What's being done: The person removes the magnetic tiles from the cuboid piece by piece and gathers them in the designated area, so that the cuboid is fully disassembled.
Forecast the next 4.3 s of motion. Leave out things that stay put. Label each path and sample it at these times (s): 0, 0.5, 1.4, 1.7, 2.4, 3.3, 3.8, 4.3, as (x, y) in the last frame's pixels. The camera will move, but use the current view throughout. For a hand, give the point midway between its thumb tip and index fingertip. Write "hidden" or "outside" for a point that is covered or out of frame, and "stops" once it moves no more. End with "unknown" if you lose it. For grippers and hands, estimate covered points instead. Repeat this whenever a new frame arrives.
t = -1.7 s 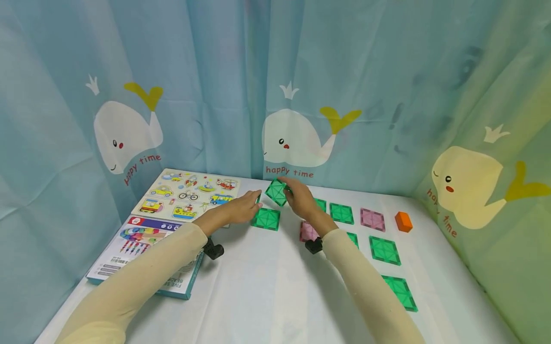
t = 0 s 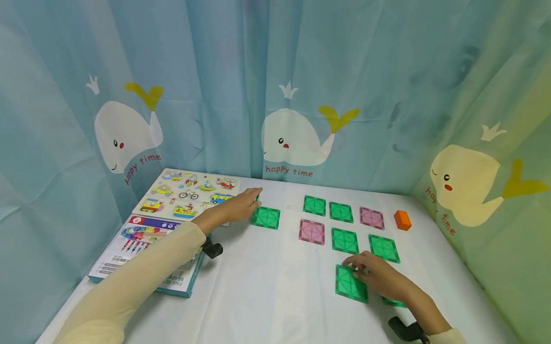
green square magnetic tile: (266, 218) (266, 218) (266, 216) (269, 215) (288, 217) (314, 259) (311, 266) (310, 268)
right hand: (357, 272) (327, 246) (278, 216) (281, 214) (297, 207) (325, 246) (320, 256) (317, 253)

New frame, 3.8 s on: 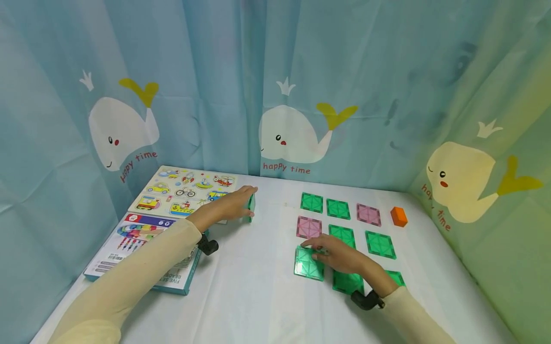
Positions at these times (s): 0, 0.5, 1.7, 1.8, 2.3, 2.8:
green square magnetic tile: (251, 206) (252, 206) (252, 202) (252, 202) (265, 209) (304, 221)
left hand: (266, 201) (266, 201) (264, 204) (263, 204) (259, 224) (259, 224)
right hand: (318, 253) (314, 250) (260, 206) (260, 207) (277, 211) (317, 213)

